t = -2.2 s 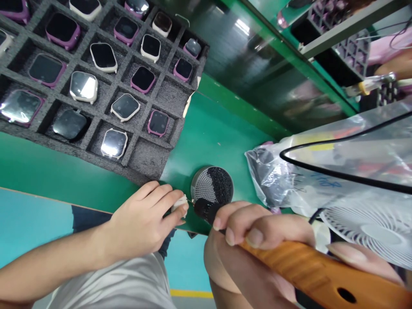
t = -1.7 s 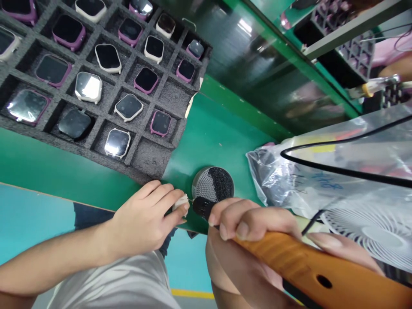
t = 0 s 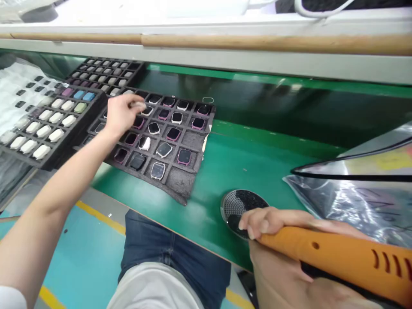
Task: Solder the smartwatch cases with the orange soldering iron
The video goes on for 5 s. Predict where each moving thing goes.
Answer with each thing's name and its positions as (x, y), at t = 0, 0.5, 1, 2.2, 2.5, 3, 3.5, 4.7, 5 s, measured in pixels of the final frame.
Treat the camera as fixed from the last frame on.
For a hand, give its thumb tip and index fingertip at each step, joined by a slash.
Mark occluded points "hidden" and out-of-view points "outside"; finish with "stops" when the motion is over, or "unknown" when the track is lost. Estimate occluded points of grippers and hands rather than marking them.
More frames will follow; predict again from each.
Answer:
orange electric hand tool: (335, 253) hidden hidden (354, 233) outside (312, 255) (289, 242) (378, 253) (385, 249)
white smartwatch case: hidden hidden hidden (203, 219) (210, 225) (209, 226) (209, 227) stops
left hand: (145, 108)/(144, 103) (144, 93)/(140, 86) (151, 87)/(142, 86) (203, 229)/(216, 228) (209, 235)/(221, 233) (207, 235)/(216, 232) (207, 235)/(215, 231) (202, 241)/(218, 231) (211, 245)/(215, 229)

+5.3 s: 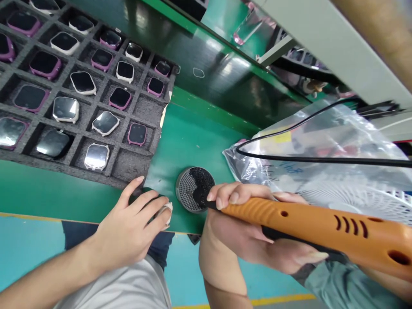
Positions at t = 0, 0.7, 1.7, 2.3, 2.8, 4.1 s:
orange electric hand tool: (312, 226) (307, 226) (267, 246) (249, 256) hidden (302, 260)
left hand: (162, 222)/(170, 211) (166, 223)/(170, 210) (170, 226)/(171, 211) (169, 223)/(170, 210) (162, 219)/(170, 209) (167, 225)/(171, 214)
right hand: (330, 257)/(286, 201) (322, 251)/(283, 197) outside/(260, 221) (279, 303)/(241, 227) unknown

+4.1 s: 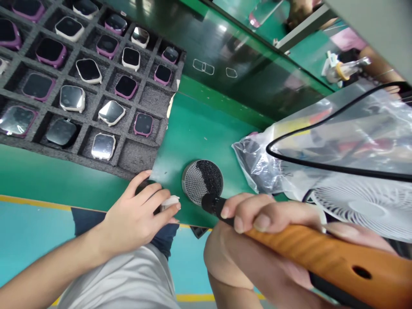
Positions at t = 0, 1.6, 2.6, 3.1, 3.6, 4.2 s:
orange electric hand tool: (325, 256) (341, 246) (329, 232) (304, 255) (289, 247) (269, 248)
left hand: (173, 216)/(177, 206) (162, 217)/(180, 207) (172, 216)/(178, 209) (175, 221)/(178, 210) stops

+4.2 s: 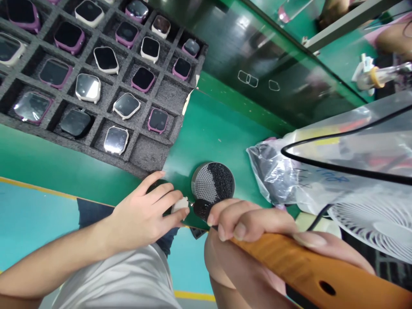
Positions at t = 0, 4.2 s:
black foam tray of dark-screened smartwatches: (87, 67) (42, 156)
left hand: (182, 220)/(185, 210) outside

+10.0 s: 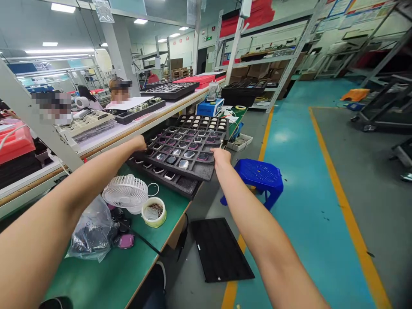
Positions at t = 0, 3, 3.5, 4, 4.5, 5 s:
right hand: (211, 144)/(213, 146) outside outside outside outside outside

